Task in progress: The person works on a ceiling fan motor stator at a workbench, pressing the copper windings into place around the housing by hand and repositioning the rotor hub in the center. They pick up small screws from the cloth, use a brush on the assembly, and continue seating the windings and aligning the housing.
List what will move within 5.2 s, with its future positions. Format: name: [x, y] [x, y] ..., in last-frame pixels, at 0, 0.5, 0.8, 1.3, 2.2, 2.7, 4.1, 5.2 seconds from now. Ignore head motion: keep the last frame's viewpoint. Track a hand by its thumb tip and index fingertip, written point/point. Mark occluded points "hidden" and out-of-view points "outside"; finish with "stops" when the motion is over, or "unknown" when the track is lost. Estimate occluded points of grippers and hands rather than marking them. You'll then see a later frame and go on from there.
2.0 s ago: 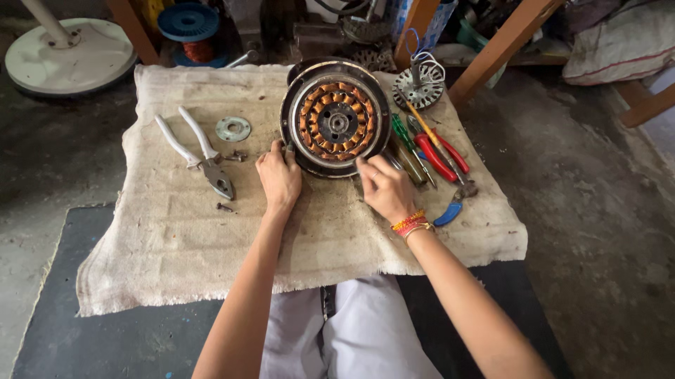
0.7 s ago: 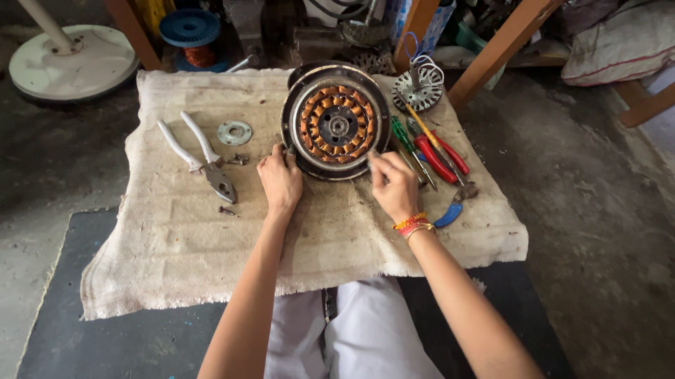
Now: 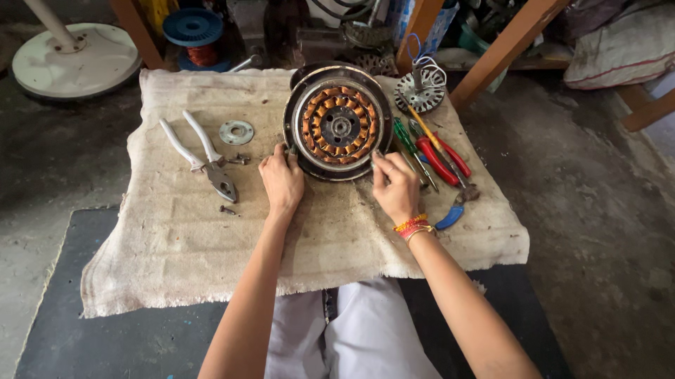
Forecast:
small scrap of sandpaper: [377, 154] [365, 159] [357, 167] [366, 158] [363, 158] [378, 151] [374, 152] [368, 157]
left hand: [291, 154]/[287, 144] [291, 154]/[288, 144] [290, 153]/[288, 145] [290, 153]/[287, 144] [286, 144]/[284, 139] [284, 140]/[281, 134] [288, 145]/[283, 138] [288, 146]/[284, 142]
right hand: [377, 165]/[373, 154] [367, 165]/[362, 162] [361, 174]/[353, 168] [367, 166]/[360, 157] [368, 166]/[362, 158] [380, 161]/[375, 151] [374, 160]/[369, 153] [375, 165]/[364, 155]

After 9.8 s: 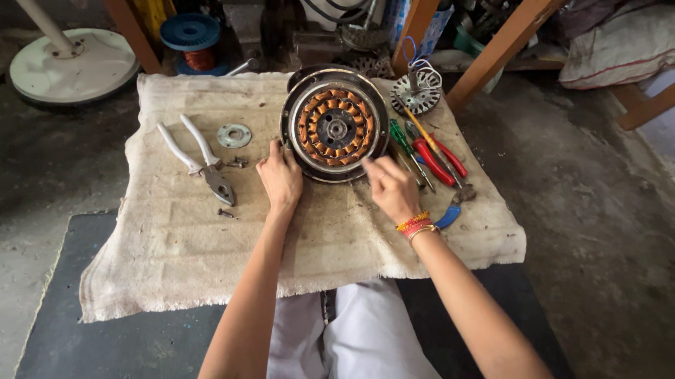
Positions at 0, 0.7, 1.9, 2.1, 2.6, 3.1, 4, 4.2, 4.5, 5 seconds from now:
fan motor housing with copper-wound stator: [335, 126] [338, 126] [335, 125] [335, 125] [336, 126] [336, 126] [332, 133] [333, 137] stops
left hand: [287, 148]/[283, 141] [294, 155]/[289, 152] [289, 149]/[285, 151] [288, 149]/[285, 151] [289, 149]/[287, 150] [289, 149]/[286, 149] [290, 156]/[287, 154] [289, 158]/[288, 160] [290, 161]/[289, 160] [289, 167]/[288, 166]

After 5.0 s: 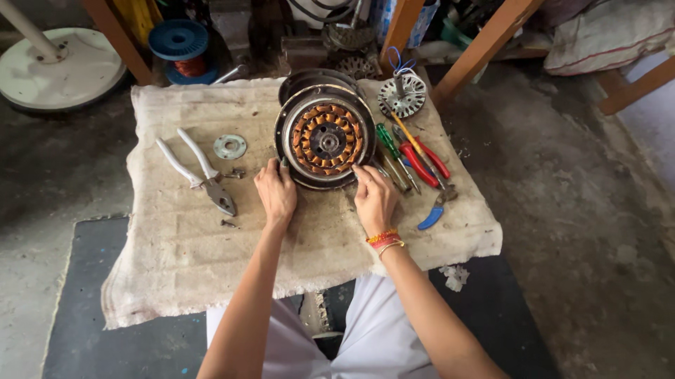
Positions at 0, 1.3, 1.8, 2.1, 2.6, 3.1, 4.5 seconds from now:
small scrap of sandpaper: [354, 166] [362, 158] [367, 161] [364, 161] [366, 159] [378, 157] [348, 174]
left hand: [283, 163]/[282, 162] [284, 166]/[282, 166] [284, 168]/[282, 167] [284, 169]/[281, 168] [282, 168]/[281, 167] [267, 146]/[267, 142] [274, 162]/[269, 150]
right hand: [364, 173]/[358, 161] [370, 169]/[365, 159] [370, 168]/[366, 159] [370, 168]/[364, 160] [371, 168]/[366, 157] [383, 169]/[382, 156] [351, 183]/[342, 177]

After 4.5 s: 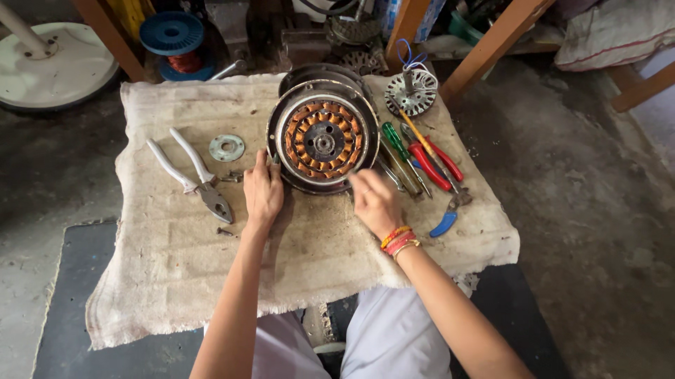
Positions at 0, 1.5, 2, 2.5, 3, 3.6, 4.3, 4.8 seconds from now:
small scrap of sandpaper: [351, 175] [361, 166] [356, 173] [343, 181] [360, 167] [365, 157] [366, 149] [362, 167]
right hand: [355, 184]/[346, 178] [365, 179]/[359, 170] [362, 183]/[356, 173] [356, 186]/[348, 178] [369, 177]/[361, 167] [373, 168]/[363, 157] stops

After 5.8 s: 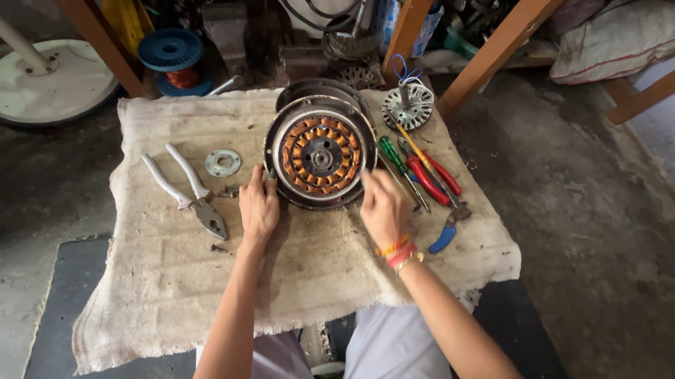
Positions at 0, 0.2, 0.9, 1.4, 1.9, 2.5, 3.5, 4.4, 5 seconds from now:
small scrap of sandpaper: [365, 171] [367, 160] [364, 165] [371, 155] [367, 140] [363, 136] [373, 158] [356, 186] [354, 187]
left hand: [270, 179]/[266, 166] [269, 179]/[265, 165] [272, 180]/[267, 167] [270, 180]/[267, 166] [268, 181]/[263, 165] [271, 183]/[263, 167] [262, 157]/[262, 142] [274, 171]/[274, 164] [272, 171]/[273, 164]
right hand: [371, 182]/[362, 171] [373, 173]/[366, 162] [373, 168]/[366, 156] [375, 166]/[372, 152] [370, 152]/[367, 141] [365, 151]/[362, 141] [382, 170]/[374, 157] [365, 194]/[357, 184] [359, 197]/[349, 186]

